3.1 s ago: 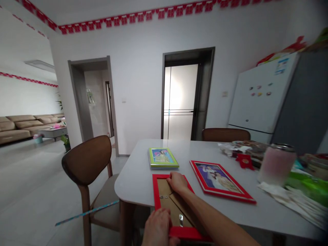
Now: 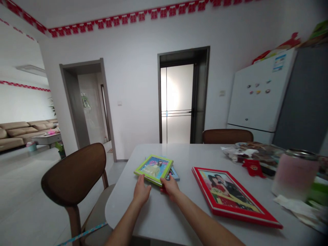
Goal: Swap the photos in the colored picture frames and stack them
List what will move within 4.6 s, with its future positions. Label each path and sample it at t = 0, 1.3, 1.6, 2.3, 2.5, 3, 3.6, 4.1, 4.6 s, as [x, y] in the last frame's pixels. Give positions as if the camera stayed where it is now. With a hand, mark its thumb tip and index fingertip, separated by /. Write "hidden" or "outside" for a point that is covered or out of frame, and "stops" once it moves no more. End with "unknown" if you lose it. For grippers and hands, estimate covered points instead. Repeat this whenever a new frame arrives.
green picture frame: [154, 168] [149, 219] [172, 213] [177, 210] [177, 212] [175, 213] stops
larger brown backing board with stand: hidden [152, 215] [174, 208] [179, 204] [177, 206] [175, 205] stops
right hand: [160, 176]/[160, 176] outside/[164, 238] outside/[181, 221] [190, 206]/[183, 200] [188, 198]/[184, 202] [162, 207]/[161, 210] [166, 186]/[165, 188] [166, 188]/[162, 188] [187, 235]/[176, 228]

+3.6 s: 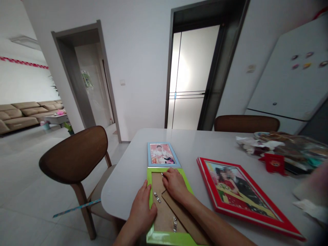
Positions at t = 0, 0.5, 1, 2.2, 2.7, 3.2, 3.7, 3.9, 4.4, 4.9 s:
green picture frame: [171, 204] [172, 205] [171, 203] [174, 203] [174, 203] [174, 203] [181, 202] [191, 201] [182, 203] [184, 203]
larger brown backing board with stand: [170, 202] [173, 204] [171, 203] [171, 199] [134, 191] [122, 188] stops
photo of woman in pale dress: hidden hidden hidden hidden [166, 201] [166, 201] [180, 201] [180, 193] [147, 196] [146, 198]
left hand: [152, 205]/[150, 185] [152, 203]/[151, 185] [152, 202]/[150, 184] [156, 194]/[152, 182] [125, 183]/[127, 184] [113, 180]/[113, 176] [172, 225]/[164, 199] [189, 219]/[173, 189] [131, 196]/[124, 180] [132, 215]/[133, 196]
right hand: [165, 176]/[163, 177] [164, 178]/[161, 177] [182, 232]/[170, 223] [179, 206]/[170, 188] [189, 195]/[186, 185] [193, 190]/[193, 182] [197, 194]/[190, 178] [197, 186]/[187, 172] [198, 189]/[197, 174] [199, 194]/[195, 180]

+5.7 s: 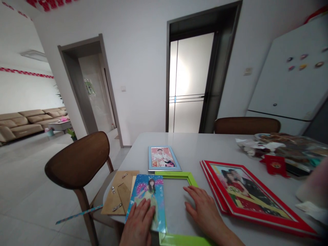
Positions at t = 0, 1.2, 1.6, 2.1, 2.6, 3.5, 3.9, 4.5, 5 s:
green picture frame: [182, 208] [182, 208] [182, 208] [182, 208] [182, 208] [181, 204] [180, 203] stops
larger brown backing board with stand: [121, 192] [121, 192] [121, 192] [121, 192] [124, 192] [182, 201] [180, 201] stops
photo of woman in pale dress: [147, 202] [188, 206] [184, 203] [178, 200] [181, 202] hidden hidden hidden hidden
left hand: [140, 235]/[156, 209] [173, 227]/[174, 206] [174, 229]/[175, 208] [171, 212]/[173, 195] [109, 220]/[112, 197] [175, 228]/[173, 211] outside/[178, 221] [175, 245]/[174, 225] [171, 244]/[173, 226]
right hand: [189, 202]/[184, 188] [196, 192]/[186, 182] [189, 187]/[184, 182] [184, 199]/[180, 193] [128, 218]/[131, 196] [201, 224]/[193, 209] [198, 204]/[192, 194] [193, 224]/[183, 210] [186, 232]/[175, 216]

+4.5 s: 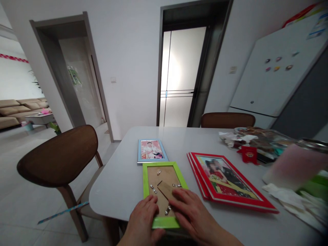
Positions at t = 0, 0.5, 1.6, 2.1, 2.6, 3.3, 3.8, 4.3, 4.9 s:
green picture frame: [165, 193] [165, 193] [164, 195] [164, 192] [196, 174] [224, 172] [224, 175] stops
light blue picture frame: [152, 150] [152, 150] [152, 150] [152, 150] [152, 150] [152, 150] [152, 153] [158, 192] [154, 182]
larger brown backing board with stand: [165, 191] [165, 192] [164, 193] [164, 191] [191, 166] hidden hidden hidden hidden
pink portrait photo with cream printed back: [152, 150] [152, 150] [152, 150] [152, 150] [152, 150] [152, 150] [152, 152] [158, 189] hidden
right hand: [178, 212]/[169, 200] [171, 221]/[162, 206] [157, 167]/[156, 169] [175, 162]/[172, 165] [192, 178]/[183, 183] [240, 170]/[237, 164] [179, 182]/[175, 171] [180, 177]/[178, 168] [162, 198]/[156, 186]

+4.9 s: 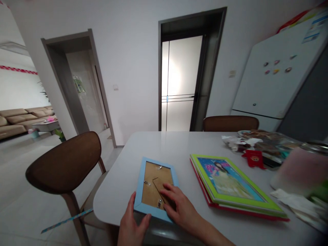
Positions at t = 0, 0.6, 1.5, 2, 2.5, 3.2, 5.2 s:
light blue picture frame: [157, 188] [159, 194] [160, 193] [161, 193] [158, 193] [168, 194] [168, 194]
smaller brown backing board with stand: [158, 187] [159, 192] [160, 192] [161, 192] [159, 191] [124, 193] [119, 195]
pink portrait photo with cream printed back: hidden hidden hidden hidden hidden [164, 191] [139, 186]
left hand: [144, 213]/[135, 194] [155, 229]/[156, 208] [155, 228]/[155, 217] [155, 227]/[154, 213] [155, 227]/[156, 211] [111, 192]/[108, 187] [143, 211]/[147, 189]
right hand: [167, 205]/[159, 192] [164, 212]/[156, 209] [150, 182]/[149, 181] [175, 184]/[171, 185] [168, 201]/[163, 187] [181, 190]/[180, 177] [149, 183]/[151, 168]

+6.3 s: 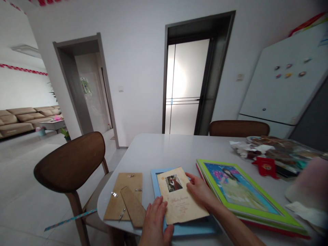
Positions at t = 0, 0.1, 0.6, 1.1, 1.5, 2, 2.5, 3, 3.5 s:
light blue picture frame: [179, 201] [179, 201] [179, 201] [179, 201] [179, 201] [178, 197] [175, 197] stops
smaller brown backing board with stand: [126, 197] [126, 197] [126, 197] [127, 197] [131, 198] [176, 195] [173, 195] stops
left hand: [167, 228]/[166, 204] [171, 234]/[168, 206] [172, 233]/[174, 212] [114, 229]/[116, 201] [120, 220]/[122, 201] [170, 222]/[172, 208] [171, 236]/[170, 221] stops
right hand: [189, 184]/[182, 172] [188, 185]/[181, 172] [185, 189]/[180, 178] [146, 211]/[145, 197] [145, 218]/[139, 196] [198, 215]/[189, 201] [188, 206]/[180, 197] [183, 187]/[179, 189] [181, 187]/[178, 188]

